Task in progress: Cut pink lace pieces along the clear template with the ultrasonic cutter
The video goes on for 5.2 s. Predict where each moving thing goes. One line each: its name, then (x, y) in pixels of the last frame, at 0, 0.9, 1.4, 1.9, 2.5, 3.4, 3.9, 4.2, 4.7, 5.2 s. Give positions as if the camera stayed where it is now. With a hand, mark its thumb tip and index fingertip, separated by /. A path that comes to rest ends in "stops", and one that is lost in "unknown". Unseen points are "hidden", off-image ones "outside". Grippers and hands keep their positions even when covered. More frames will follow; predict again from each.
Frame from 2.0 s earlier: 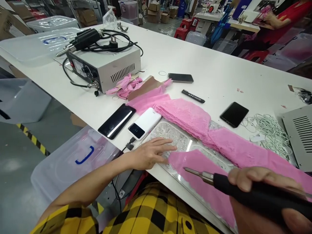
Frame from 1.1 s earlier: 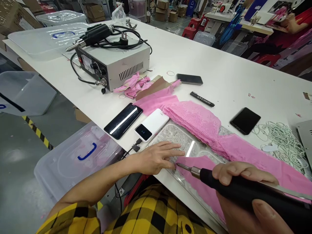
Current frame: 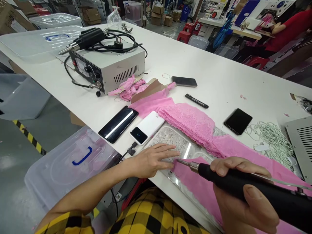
black handheld ultrasonic cutter: (246, 185) outside outside outside outside outside outside outside outside outside
left hand: (157, 161)/(172, 167) (184, 172)/(195, 173) (198, 178)/(204, 176) (200, 179)/(205, 176) (190, 172)/(206, 174) (239, 229)/(249, 216) (242, 231)/(253, 217) outside/(249, 228) outside outside
right hand: (247, 186)/(240, 170) outside/(311, 183) (298, 189)/(296, 174) (288, 184)/(285, 173) outside outside outside outside outside outside

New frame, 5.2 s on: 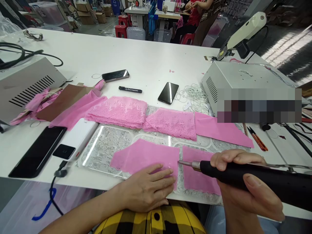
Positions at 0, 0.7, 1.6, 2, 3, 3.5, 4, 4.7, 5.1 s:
black handheld ultrasonic cutter: (251, 177) (251, 197) (212, 157) (209, 155) (167, 145) (157, 143) (148, 148) (141, 151) (250, 155)
left hand: (169, 203)/(175, 188) (171, 205)/(175, 190) (135, 161)/(141, 151) (132, 161)/(138, 151) (116, 171)/(123, 160) (114, 174)/(120, 163) (109, 176)/(115, 164) (108, 175)/(112, 165) (117, 172)/(124, 167)
right hand: (253, 180)/(240, 165) (256, 202)/(241, 187) (206, 155)/(202, 144) (204, 152)/(200, 143) (168, 141)/(164, 132) (154, 141)/(152, 134) (145, 144)/(144, 136) (138, 147)/(136, 139) (250, 152)/(241, 139)

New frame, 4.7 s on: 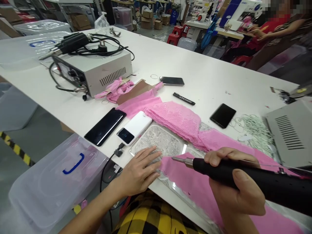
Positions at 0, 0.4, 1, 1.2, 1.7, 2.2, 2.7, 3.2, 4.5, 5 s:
black handheld ultrasonic cutter: (241, 177) outside outside outside outside outside outside outside outside outside
left hand: (157, 172)/(163, 164) (172, 174)/(182, 174) outside/(264, 221) outside/(269, 222) outside/(271, 227) outside/(271, 228) outside outside outside/(255, 228) (254, 227)/(259, 208)
right hand: (235, 169)/(231, 159) outside outside outside outside outside outside outside outside outside

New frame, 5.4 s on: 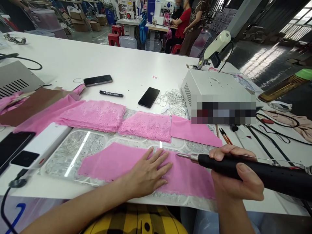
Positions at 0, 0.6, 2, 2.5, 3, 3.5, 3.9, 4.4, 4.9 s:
black handheld ultrasonic cutter: (246, 170) (239, 166) (286, 184) (284, 183) (289, 183) (304, 198) (300, 196) (307, 197) outside
left hand: (168, 181)/(172, 164) (169, 182)/(172, 164) (191, 188)/(196, 170) (192, 188)/(196, 170) (191, 186)/(196, 169) stops
right hand: (238, 167)/(234, 155) (227, 162)/(223, 153) (280, 182)/(275, 168) (277, 179)/(271, 166) (269, 173)/(268, 166) (297, 195)/(294, 182) (292, 191)/(287, 179) (294, 190)/(289, 179) outside

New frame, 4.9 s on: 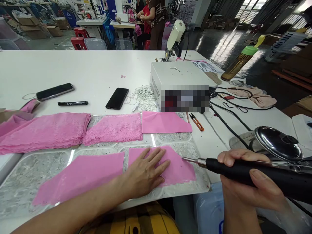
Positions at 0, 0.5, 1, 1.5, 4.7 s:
black handheld ultrasonic cutter: (253, 174) (253, 174) (259, 177) (273, 189) (207, 229)
pink lace piece: (82, 175) (82, 175) (82, 175) (82, 175) (59, 209)
pink lace piece: (164, 167) (164, 167) (164, 167) (164, 167) (76, 194)
left hand: (165, 178)/(169, 161) (165, 178)/(169, 161) (165, 177)/(169, 161) (165, 177)/(170, 160) (50, 185)/(60, 182)
right hand: (253, 172)/(246, 161) (247, 172)/(241, 160) (255, 172)/(248, 162) (283, 185)/(272, 171) (143, 221)/(138, 213)

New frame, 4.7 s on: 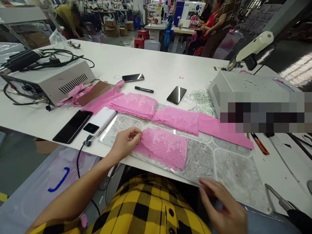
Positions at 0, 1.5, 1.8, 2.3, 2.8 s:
pink lace piece: (146, 151) (157, 139) (142, 89) hidden hidden
pink lace piece: (162, 146) (152, 134) (133, 82) (129, 96) (129, 96)
left hand: (142, 134)/(142, 136) (125, 122)/(124, 126) (115, 81)/(116, 87) (129, 106)/(132, 108) (160, 114)/(159, 119)
right hand: (203, 191)/(201, 183) (178, 132)/(182, 138) (161, 82)/(163, 86) (171, 112)/(169, 113) (177, 125)/(175, 123)

